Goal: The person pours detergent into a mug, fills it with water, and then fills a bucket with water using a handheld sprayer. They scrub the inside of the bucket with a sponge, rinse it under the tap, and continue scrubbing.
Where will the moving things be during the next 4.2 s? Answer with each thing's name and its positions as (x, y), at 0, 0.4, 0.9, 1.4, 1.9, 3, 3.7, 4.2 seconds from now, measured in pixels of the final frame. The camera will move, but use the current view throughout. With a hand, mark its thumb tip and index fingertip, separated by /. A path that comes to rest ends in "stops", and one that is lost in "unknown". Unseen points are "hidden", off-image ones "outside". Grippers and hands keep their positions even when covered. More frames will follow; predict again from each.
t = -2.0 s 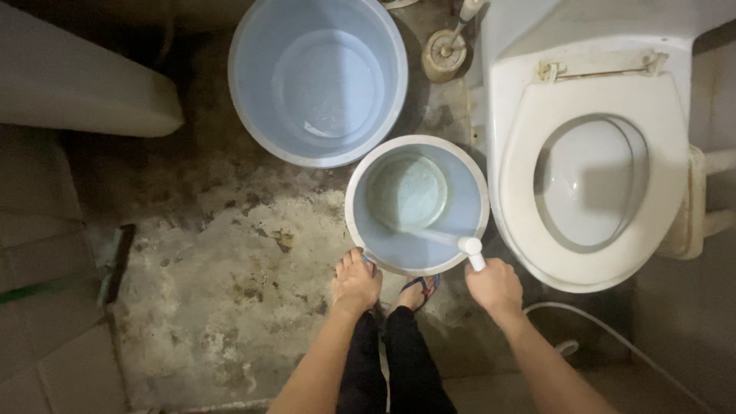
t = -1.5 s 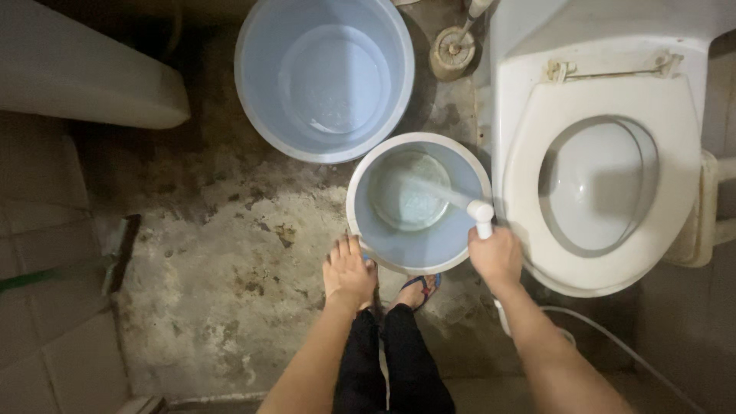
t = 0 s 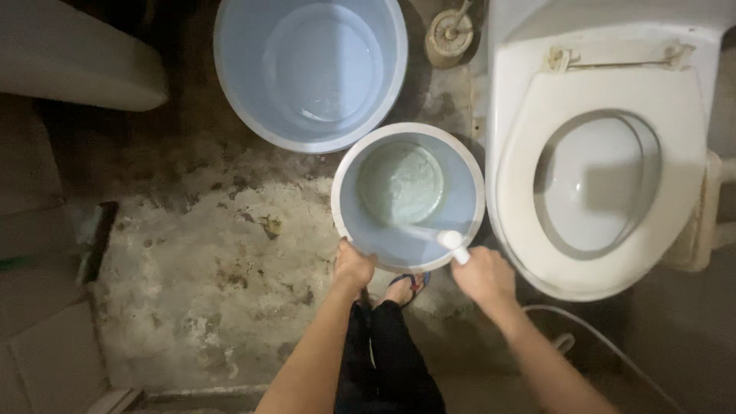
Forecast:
light blue bucket with white rim: (407, 195) (406, 201) (408, 205) (425, 194) (450, 208) (710, 292) (700, 261) (700, 243)
white handheld sprayer with hose: (457, 248) (451, 212) (483, 215) (475, 245) (441, 313) outside outside outside
left hand: (373, 254)/(342, 237) (366, 237)/(353, 241) (363, 251)/(355, 257) (383, 240)/(372, 232) (399, 245)/(389, 256) outside outside outside
right hand: (456, 259)/(464, 268) (448, 224)/(455, 230) (484, 224)/(489, 233) (465, 248)/(473, 239) (459, 320)/(455, 297) outside outside outside

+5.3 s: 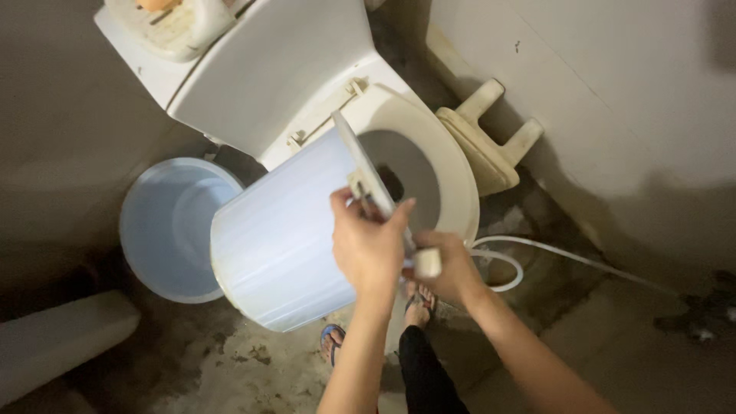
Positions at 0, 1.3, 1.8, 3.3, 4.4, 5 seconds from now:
light blue bucket with white rim: (308, 228) (611, 299) (681, 305) (86, 362) outside outside
white handheld sprayer with hose: (429, 262) (673, 387) outside hidden hidden hidden
left hand: (408, 206)/(359, 197) (562, 311)/(541, 266) (640, 322)/(624, 276) outside outside outside
right hand: (404, 267)/(415, 249) (676, 384)/(664, 368) outside (306, 301)/(330, 194) outside outside

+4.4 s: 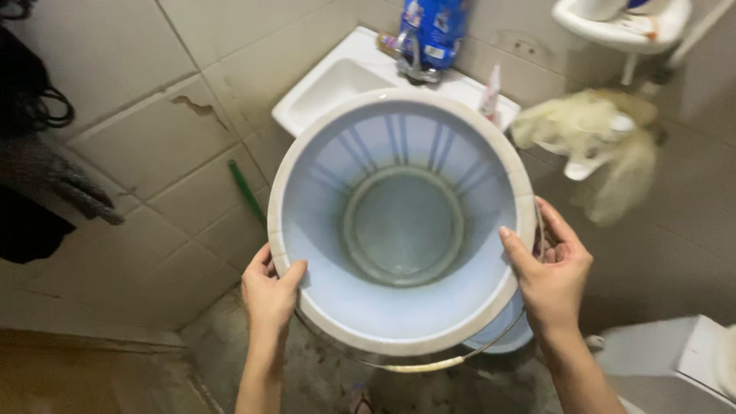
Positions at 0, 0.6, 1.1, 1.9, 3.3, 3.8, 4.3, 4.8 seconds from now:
light blue bucket with white rim: (403, 223) (283, 211) (289, 200) (246, 169) (318, 101) (320, 74) (310, 78) (296, 66)
dark green scouring pad: hidden hidden hidden hidden hidden hidden (434, 142) (304, 82)
left hand: (303, 259)/(284, 236) (214, 243)/(201, 234) (236, 239)/(226, 229) (171, 190)/(154, 179) (255, 94)/(236, 88) (270, 78)/(261, 60) (262, 64)/(246, 42) (256, 55)/(258, 36)
right hand: (506, 230)/(530, 197) (350, 207)/(365, 189) (354, 182)/(360, 174) (386, 164)/(386, 163) (386, 190)/(392, 192) (389, 191)/(393, 187) (447, 141)/(442, 133) (331, 81)/(327, 69)

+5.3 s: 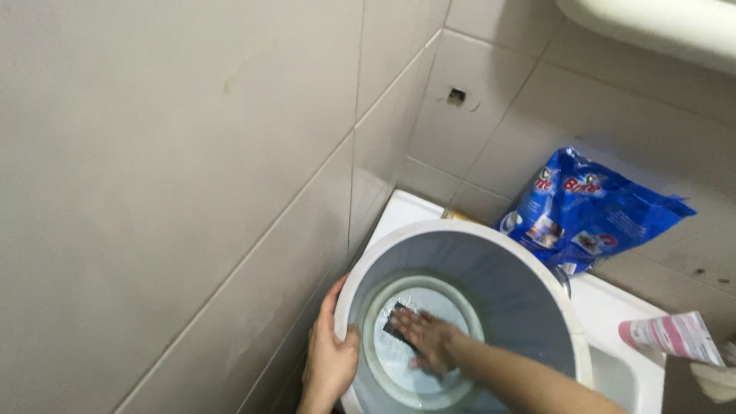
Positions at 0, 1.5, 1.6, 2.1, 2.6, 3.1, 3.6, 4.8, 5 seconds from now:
light blue bucket with white rim: (454, 328) (430, 296) (427, 292) (427, 293) (427, 313) (431, 312) (420, 317) (424, 306) (421, 299)
dark green scouring pad: (403, 324) (407, 270) (382, 327) (376, 283) (365, 302) (371, 346) (410, 345) (394, 293) (378, 330)
left hand: (353, 325)/(345, 275) (332, 337)/(319, 288) (332, 334)/(318, 285) (329, 323)/(315, 276) (339, 294)/(330, 268) (337, 296)/(333, 266) (331, 296)/(328, 260) (320, 286)/(312, 255) (321, 286)/(311, 258)
right hand: (412, 363)/(396, 319) (404, 319)/(399, 278) (405, 360)/(376, 327) (394, 316)/(372, 294) (377, 342)/(358, 307) (344, 360)/(362, 345) (383, 342)/(415, 313) (391, 330)/(393, 292) (378, 346)/(364, 319)

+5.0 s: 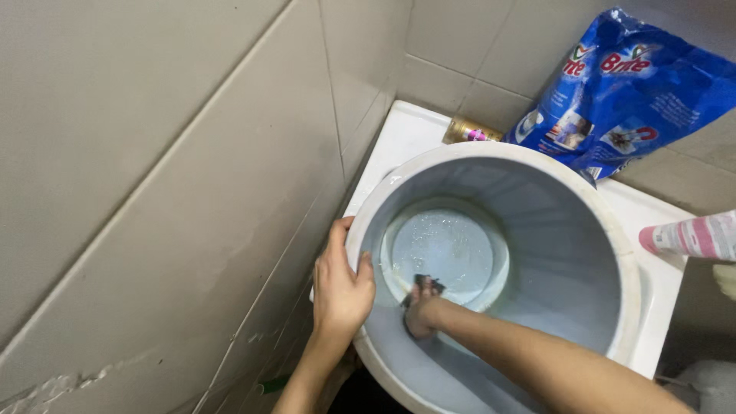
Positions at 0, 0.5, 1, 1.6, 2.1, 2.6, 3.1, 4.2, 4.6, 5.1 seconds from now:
light blue bucket with white rim: (483, 276) (473, 271) (477, 278) (461, 294) (468, 310) (469, 307) (468, 304) (474, 297) (470, 290) (458, 296)
dark green scouring pad: (423, 290) (403, 278) (433, 256) (441, 219) (391, 259) (428, 291) (397, 297) (435, 258) (460, 261) (462, 259)
left hand: (364, 253)/(352, 220) (414, 213)/(435, 158) (419, 218)/(446, 177) (401, 223)/(423, 193) (403, 229)/(427, 203) (406, 228)/(428, 199) (408, 223)/(431, 191) (412, 216)/(431, 184) (405, 204)/(428, 174) (423, 219)/(462, 165)
right hand: (423, 307)/(409, 277) (421, 298)/(395, 278) (426, 269)/(417, 250) (437, 232)/(430, 229) (388, 267)/(380, 258) (430, 298)/(428, 297) (396, 293)/(393, 289) (431, 237)/(447, 274) (437, 236)/(457, 272) (457, 281)/(458, 254)

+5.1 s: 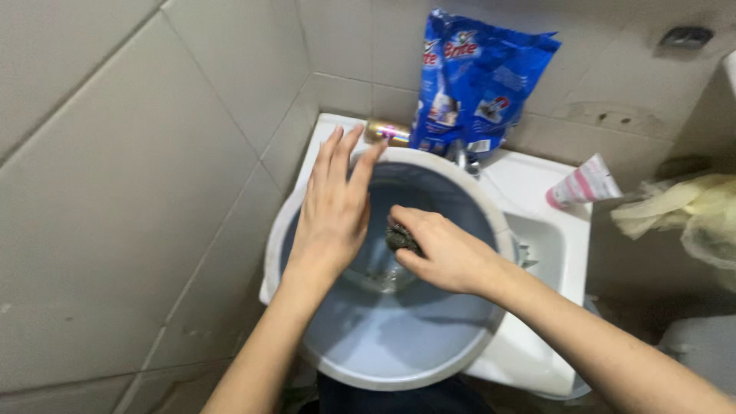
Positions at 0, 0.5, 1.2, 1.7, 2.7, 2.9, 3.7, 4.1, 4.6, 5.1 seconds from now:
light blue bucket with white rim: (391, 265) (360, 260) (360, 227) (362, 229) (385, 245) (406, 255) (426, 297) (418, 298) (440, 288) (419, 272)
dark green scouring pad: (403, 236) (483, 204) hidden hidden (514, 222) (566, 208) (407, 348) (406, 337) (426, 326) (390, 301)
left hand: (358, 199)/(377, 142) (407, 252)/(397, 227) (441, 245)/(409, 226) (440, 247)/(417, 236) (355, 240)/(338, 216) (322, 241)/(277, 206) (339, 296)/(330, 254) (331, 318)/(337, 268) (436, 254)/(467, 226) (383, 242)/(412, 217)
right hand: (399, 257)/(398, 231) (489, 214)/(468, 207) (443, 257)/(437, 247) (442, 250)/(443, 247) (517, 207)/(506, 209) (571, 183)/(555, 190) (399, 331)/(412, 313) (389, 361)/(395, 329) (409, 348)/(409, 316) (367, 315)/(373, 290)

